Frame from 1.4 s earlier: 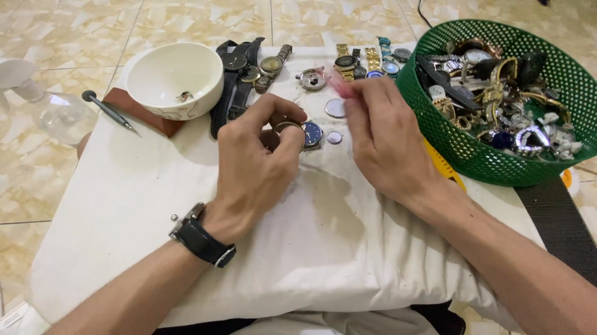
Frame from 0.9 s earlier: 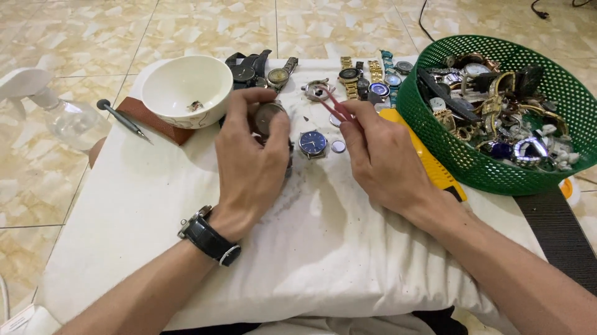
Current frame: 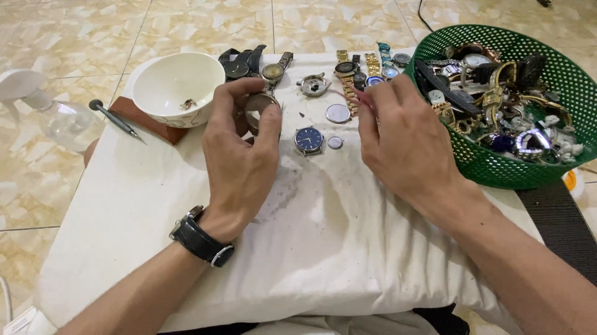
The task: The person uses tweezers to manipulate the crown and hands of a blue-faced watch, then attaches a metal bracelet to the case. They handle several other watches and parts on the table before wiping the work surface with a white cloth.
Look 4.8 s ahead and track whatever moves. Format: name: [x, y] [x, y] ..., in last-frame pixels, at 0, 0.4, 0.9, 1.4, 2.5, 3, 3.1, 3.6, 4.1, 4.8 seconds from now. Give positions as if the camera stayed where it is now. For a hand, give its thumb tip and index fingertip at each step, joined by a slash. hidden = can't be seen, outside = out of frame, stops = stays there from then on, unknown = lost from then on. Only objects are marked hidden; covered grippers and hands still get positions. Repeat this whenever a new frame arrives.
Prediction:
red tweezers: [360, 97] [349, 86] [348, 88] [327, 115] [446, 148] [428, 142] [422, 141] [362, 134] [324, 127] [321, 124]
silver and gold metal bracelet watch: [261, 110] [260, 119] [290, 137] [292, 133] [276, 143] stops
plastic bag of cotton wool: hidden hidden hidden hidden [124, 227] [117, 201] [87, 197] [137, 173] [155, 186] [139, 190]
left hand: [275, 109]/[265, 84] [281, 133]/[273, 93] [308, 142]/[294, 115] [307, 135]/[289, 108] [133, 190]/[106, 166] [117, 183]/[98, 176] [77, 167]/[48, 157] [128, 117]/[98, 123] [145, 130]/[116, 142] [163, 173]/[115, 144]
right hand: [362, 106]/[367, 100] [358, 98]/[356, 98] [354, 104]/[349, 96] [342, 124]/[332, 112] [473, 155]/[472, 147] [451, 147]/[454, 135] [446, 144]/[450, 129] [376, 137]/[381, 126] [335, 120]/[338, 110] [339, 126]/[339, 111]

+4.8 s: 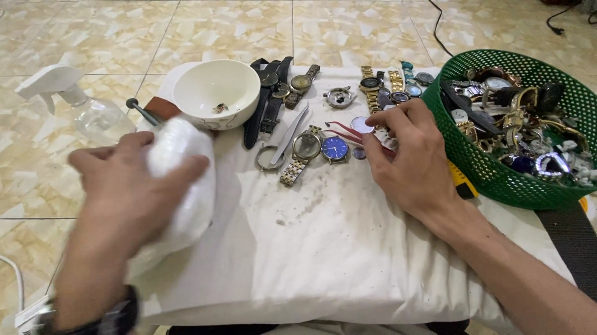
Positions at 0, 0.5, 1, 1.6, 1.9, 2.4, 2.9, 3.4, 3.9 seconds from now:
red tweezers: [353, 133] [360, 135] [354, 129] [254, 217] [254, 220] [267, 219] [265, 223] [310, 150] [370, 105]
plastic bag of cotton wool: [179, 186] [156, 190] [175, 188] [172, 187] [181, 176] [188, 176] [188, 176] [193, 176] [193, 176]
small tuft of cotton: hidden hidden hidden hidden hidden hidden hidden [273, 143] [335, 96]
left hand: [201, 171]/[153, 141] [76, 117]/[117, 128] [162, 141]/[134, 147] [157, 139]/[106, 149] [225, 168]/[166, 132] [227, 172]/[171, 136] [225, 170]/[171, 135] [230, 165]/[194, 118] [317, 104]/[331, 92]
right hand: [370, 137]/[370, 122] [384, 127]/[384, 113] [366, 138]/[369, 136] [268, 224]/[271, 219] [269, 226]/[268, 230] [276, 227]/[279, 229] [279, 228]/[281, 233] [324, 167]/[316, 176] [378, 117]/[366, 134]

